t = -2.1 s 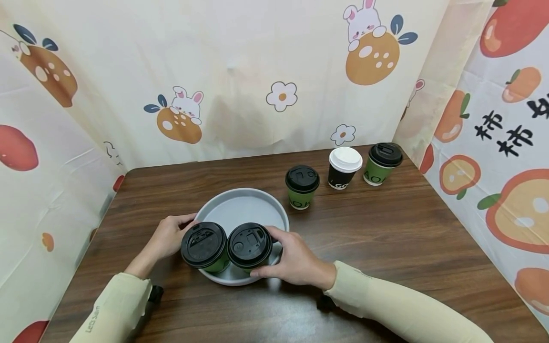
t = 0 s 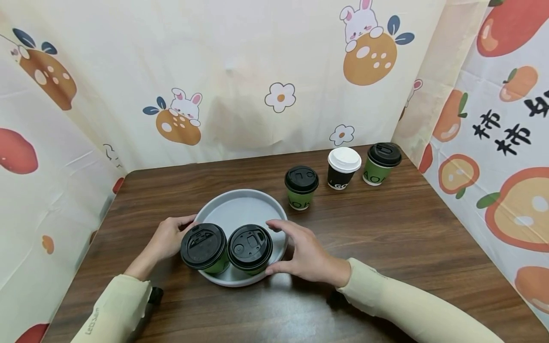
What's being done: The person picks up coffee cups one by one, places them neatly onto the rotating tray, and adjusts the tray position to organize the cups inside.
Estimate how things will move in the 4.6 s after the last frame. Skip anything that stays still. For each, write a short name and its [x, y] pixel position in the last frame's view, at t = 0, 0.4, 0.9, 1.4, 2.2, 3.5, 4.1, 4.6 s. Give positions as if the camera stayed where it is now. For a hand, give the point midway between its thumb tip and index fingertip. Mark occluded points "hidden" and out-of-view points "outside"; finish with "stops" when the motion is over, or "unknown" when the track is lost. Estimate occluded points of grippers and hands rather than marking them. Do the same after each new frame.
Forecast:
right hand: [266, 248] [270, 243] [277, 227] [279, 219] [278, 213] [276, 204] stops

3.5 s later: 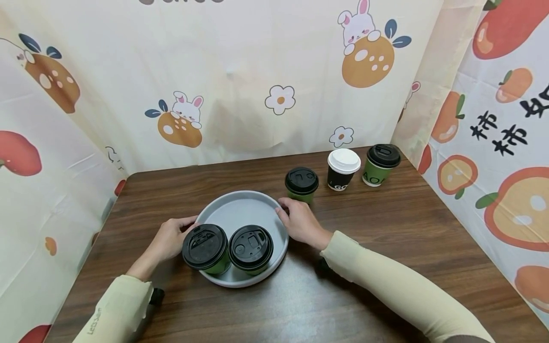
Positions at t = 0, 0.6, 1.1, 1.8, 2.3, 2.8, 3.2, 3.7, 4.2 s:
green coffee cup with black lid: [207, 250] [207, 250] [207, 250] [204, 248] [203, 247] [202, 245] [200, 242] [198, 237] [198, 235]
green coffee cup with black lid: [251, 251] [251, 251] [251, 251] [248, 252] [246, 252] [243, 253] [240, 254] [233, 255] [230, 255]
left hand: [199, 221] [199, 221] [199, 221] [194, 220] [188, 220] [182, 220] [177, 223] stops
right hand: [276, 205] [277, 207] [277, 207] [279, 210] [279, 212] [281, 215] [283, 218] [287, 226] [288, 230]

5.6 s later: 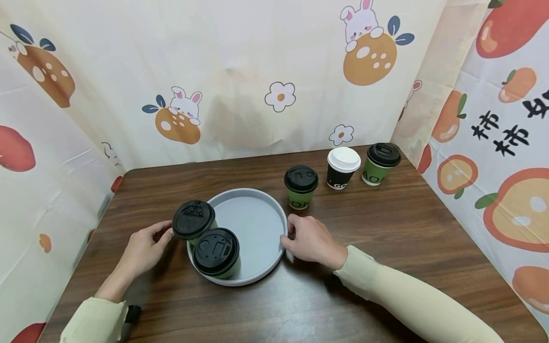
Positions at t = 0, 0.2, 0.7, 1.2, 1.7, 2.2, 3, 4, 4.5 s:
green coffee cup with black lid: [196, 225] [195, 223] [196, 221] [197, 217] [199, 214] [200, 212] [201, 210] stops
green coffee cup with black lid: [217, 253] [215, 253] [212, 252] [209, 250] [207, 248] [205, 247] stops
left hand: [171, 226] [171, 228] [173, 229] [177, 232] [181, 232] [182, 232] [188, 235] stops
right hand: [287, 238] [287, 240] [286, 244] [283, 250] [281, 253] [279, 258] [277, 261] [283, 250] [296, 233]

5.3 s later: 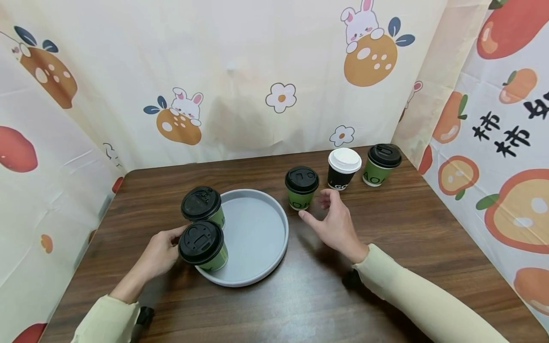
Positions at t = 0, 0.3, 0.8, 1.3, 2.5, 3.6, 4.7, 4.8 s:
green coffee cup with black lid: [301, 188] [301, 188] [301, 188] [302, 188] [302, 188] [297, 186] [288, 192] [286, 193]
right hand: [311, 204] [310, 198] [308, 193] [304, 191] [304, 190] [300, 189] [291, 195] [289, 196]

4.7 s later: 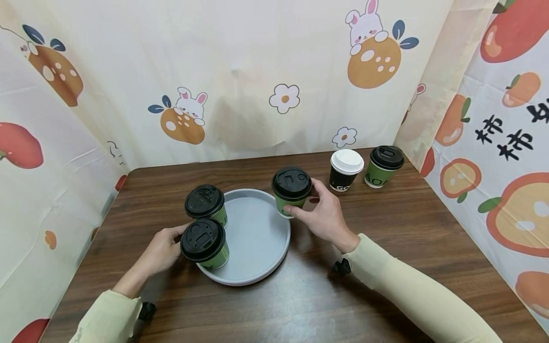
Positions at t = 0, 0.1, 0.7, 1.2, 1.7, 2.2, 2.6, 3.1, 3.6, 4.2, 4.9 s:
green coffee cup with black lid: [291, 191] [289, 193] [285, 197] [281, 200] [278, 203] [276, 206] [273, 209] [271, 212] [269, 214] [265, 220] [259, 225]
right hand: [293, 195] [292, 196] [288, 200] [284, 204] [281, 208] [278, 212] [276, 215] [274, 217] [272, 219] [268, 225] [263, 232]

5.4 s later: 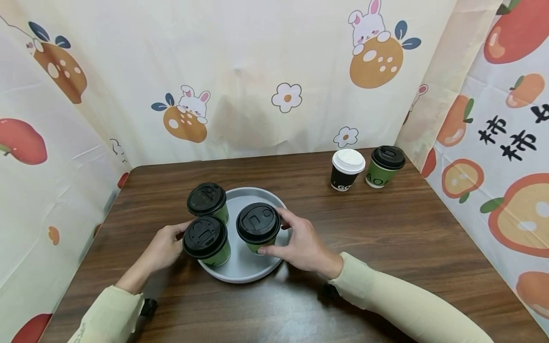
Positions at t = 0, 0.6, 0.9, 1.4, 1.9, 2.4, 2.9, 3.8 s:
green coffee cup with black lid: [258, 228] [253, 235] [252, 239] [249, 243] [248, 246] stops
right hand: [261, 233] [257, 240] [255, 244] [252, 249] [252, 252] [254, 253] [255, 254] [259, 251]

